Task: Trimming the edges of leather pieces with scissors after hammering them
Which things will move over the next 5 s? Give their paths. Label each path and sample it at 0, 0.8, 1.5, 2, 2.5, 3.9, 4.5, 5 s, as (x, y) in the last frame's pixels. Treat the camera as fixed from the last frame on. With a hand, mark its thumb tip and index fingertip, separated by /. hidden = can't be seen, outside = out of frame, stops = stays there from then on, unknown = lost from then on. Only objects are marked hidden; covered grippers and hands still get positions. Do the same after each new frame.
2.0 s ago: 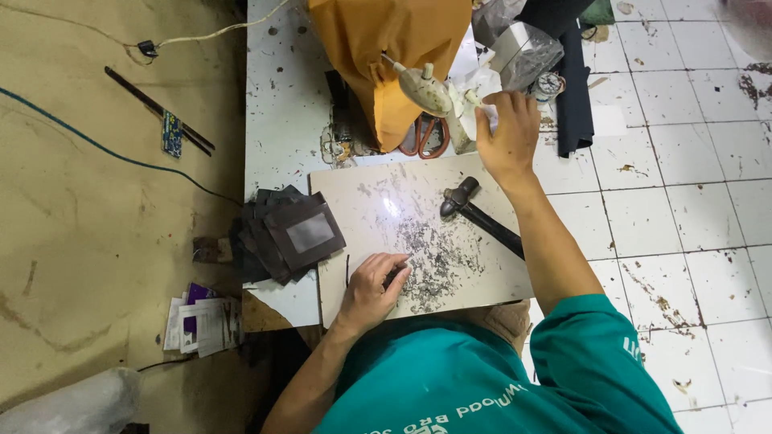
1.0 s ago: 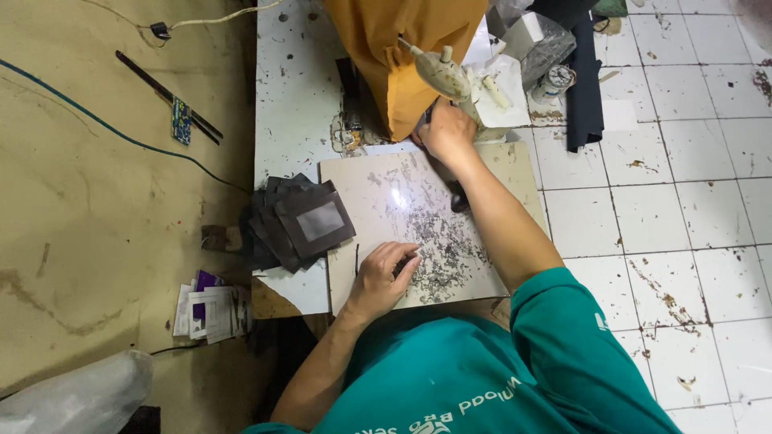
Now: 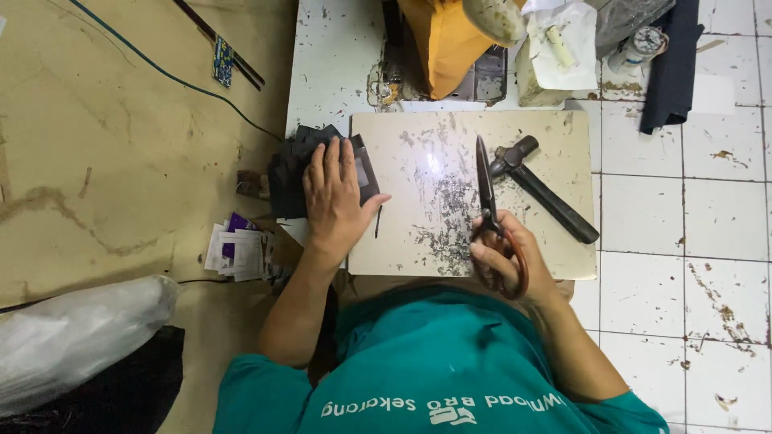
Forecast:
large scissors with red-brown handles: (491, 227) (487, 233) (507, 208) (465, 278) (456, 281) (471, 239) (491, 231) (482, 287)
dark brown leather piece with window: (357, 172) (385, 192) (462, 247) (450, 226) (455, 216) (446, 229) (434, 260) (437, 259)
left hand: (390, 207)/(367, 174) (370, 209)/(377, 189) (430, 227)/(435, 216) (420, 210)/(424, 201) (422, 212)/(428, 203) (428, 227)/(434, 196) (440, 249)/(453, 236) (439, 244)/(450, 232)
right hand: (465, 232)/(446, 220) (501, 239)/(466, 233) (475, 234)/(487, 208) (498, 294)/(445, 289) (489, 286)/(436, 292) (446, 243)/(463, 215) (468, 246)/(474, 235) (464, 287)/(457, 273)

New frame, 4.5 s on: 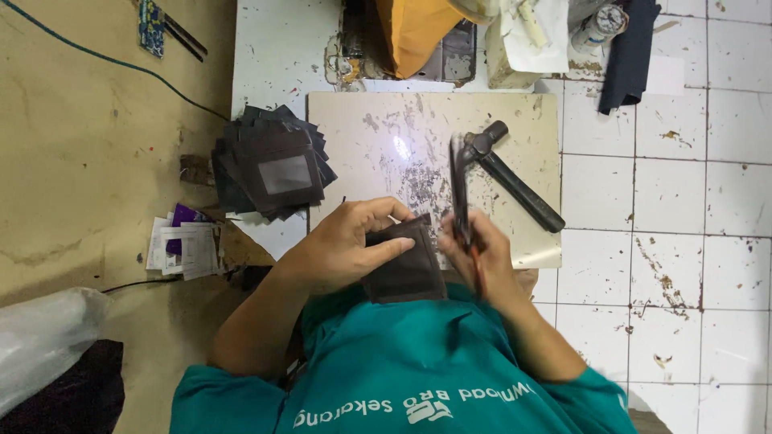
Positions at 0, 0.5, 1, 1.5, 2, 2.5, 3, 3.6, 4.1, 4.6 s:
large scissors with red-brown handles: (463, 223) (454, 282) (452, 283) (489, 240) (486, 241) (495, 245) (496, 250) (496, 247) (501, 247) (457, 228)
dark brown leather piece with window: (404, 262) (408, 261) (405, 263) (427, 242) (426, 260) (439, 255) (444, 256) (445, 252) (445, 247) (428, 221)
left hand: (410, 247)/(424, 233) (409, 242)/(421, 229) (410, 245)/(422, 231) (411, 228)/(404, 202) (422, 223)/(426, 217) (425, 226)/(425, 219) (426, 229)/(428, 221) (429, 234)/(431, 226) (428, 229)/(429, 222) (431, 240)/(437, 204)
right hand: (439, 239)/(445, 227) (435, 282)/(428, 268) (436, 283)/(426, 277) (447, 260)/(459, 228) (458, 254)/(465, 224) (496, 266)/(504, 236) (502, 266)/(507, 241) (497, 265)/(503, 235) (510, 260)/(512, 237) (436, 231)/(449, 211)

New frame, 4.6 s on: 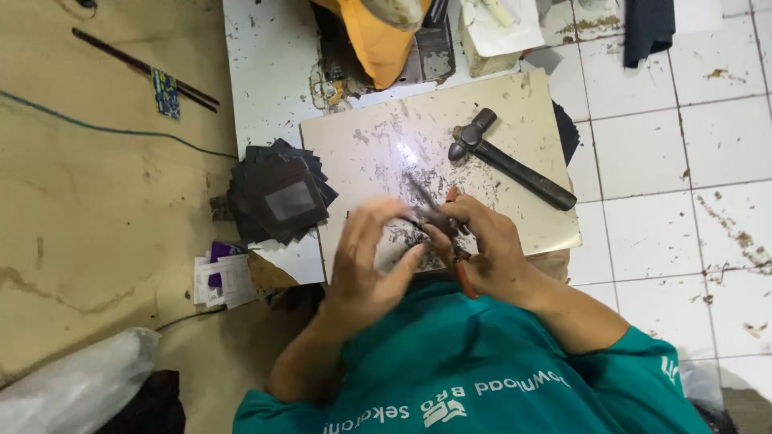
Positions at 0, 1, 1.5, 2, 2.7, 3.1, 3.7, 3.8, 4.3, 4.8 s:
large scissors with red-brown handles: (444, 227) (460, 278) (457, 275) (488, 229) (500, 222) (484, 225) (473, 229) (473, 229) (487, 203) (460, 235)
dark brown leather piece with window: (419, 224) (401, 270) (400, 266) (385, 169) (376, 145) stops
dark brown leather piece with window: (285, 199) (285, 199) (285, 199) (285, 199) (285, 199) (285, 199) (291, 198) (293, 198) (418, 233) (435, 223)
left hand: (417, 243)/(413, 209) (403, 247)/(419, 212) (399, 247)/(414, 213) (363, 152)/(356, 146) (321, 199)/(302, 171) (308, 194)/(275, 159) (305, 195)/(280, 174) (301, 192)/(283, 178) (413, 224)/(407, 213) (445, 232)/(424, 197)
right hand: (424, 234)/(432, 212) (444, 276)/(438, 278) (445, 275)/(437, 279) (468, 234)/(463, 240) (485, 224)/(480, 227) (466, 232)/(462, 233) (453, 239)/(452, 240) (452, 239)/(450, 238) (445, 228)/(457, 202) (434, 248)/(443, 223)

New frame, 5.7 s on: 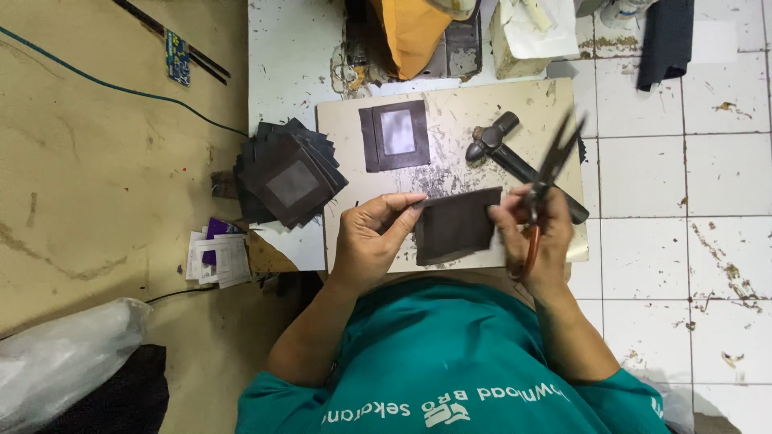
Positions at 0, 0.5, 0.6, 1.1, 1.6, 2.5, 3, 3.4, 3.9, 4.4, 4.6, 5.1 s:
large scissors with red-brown handles: (538, 197) (452, 278) (452, 277) (450, 277) (467, 262) (475, 276) (476, 286) (477, 290) (514, 253) (553, 224) (468, 283) (465, 286)
dark brown leather piece with window: (457, 225) (453, 213) (454, 219) (452, 216) (434, 227) (413, 271) (410, 272) (413, 273) (448, 254) (460, 224) (472, 218) (479, 225)
left hand: (416, 207)/(424, 193) (411, 206)/(416, 192) (413, 209)/(418, 195) (410, 209)/(419, 199) (408, 202)/(414, 189) (427, 243)/(439, 223) (425, 245)/(436, 226) (426, 246)/(438, 229) (427, 231)/(432, 206) (428, 213)/(433, 210) (430, 212)/(439, 207) (429, 217)/(439, 213)
right hand: (489, 202)/(513, 189) (472, 288)/(434, 294) (473, 285)/(435, 292) (466, 273)/(429, 283) (463, 269)/(445, 278) (461, 282)/(459, 278) (463, 282)/(455, 279) (464, 285)/(453, 285) (481, 266)/(474, 258) (536, 227)/(510, 241) (505, 295)/(445, 295) (505, 282)/(445, 302)

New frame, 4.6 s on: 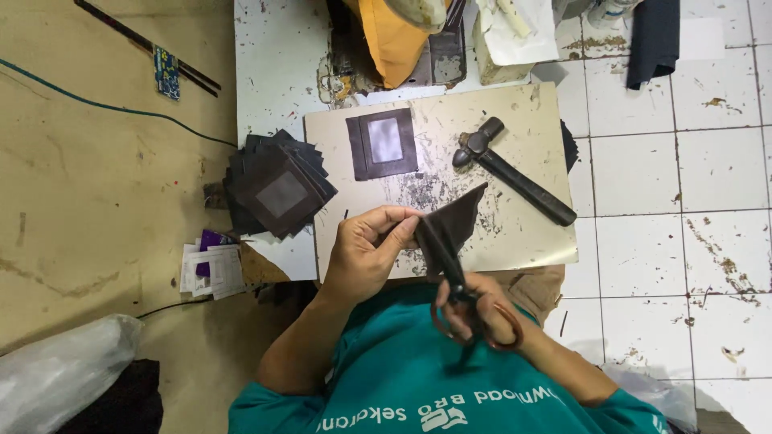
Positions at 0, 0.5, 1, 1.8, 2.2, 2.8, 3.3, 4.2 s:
large scissors with red-brown handles: (458, 287) (457, 289) (461, 289) (510, 240) (500, 208) (521, 230) (512, 248) (518, 242)
dark brown leather piece with window: (450, 225) (457, 232) (458, 233) (444, 227) (440, 246) (449, 265) (461, 260) (458, 243)
left hand: (417, 219)/(426, 213) (417, 223)/(427, 219) (419, 227)/(428, 223) (408, 214)/(419, 208) (401, 214)/(411, 210) (429, 230)/(431, 224) (433, 231)/(436, 226) (438, 228)/(442, 226)
right hand: (495, 298)/(438, 299) (496, 284)/(438, 306) (501, 284)/(447, 312) (529, 242)/(485, 245) (461, 234)/(479, 209) (494, 244)/(504, 214) (531, 257)/(523, 236) (536, 255)/(536, 241)

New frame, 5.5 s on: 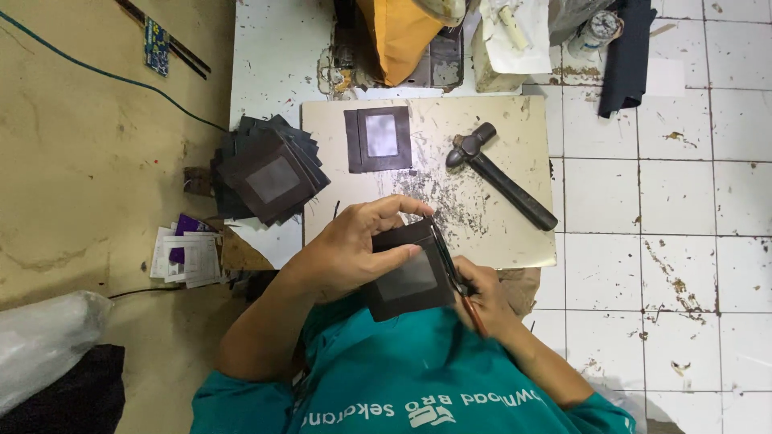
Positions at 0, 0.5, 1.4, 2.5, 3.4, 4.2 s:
large scissors with red-brown handles: (455, 277) (454, 284) (492, 238) (468, 239) (490, 217) (439, 291)
dark brown leather piece with window: (405, 271) (406, 270) (386, 132) stops
dark brown leather piece with window: (270, 177) (270, 177) (270, 177) (277, 179) (444, 257) (440, 223)
left hand: (419, 256)/(437, 216) (414, 251)/(433, 218) (410, 187)/(410, 158) (322, 199)/(289, 158) (405, 232)/(411, 216) (402, 225)/(406, 210)
right hand: (440, 284)/(436, 283) (438, 282)/(431, 280) (477, 242)/(469, 245) (450, 246)/(445, 248) (452, 236)/(462, 212) (465, 294)/(420, 312)

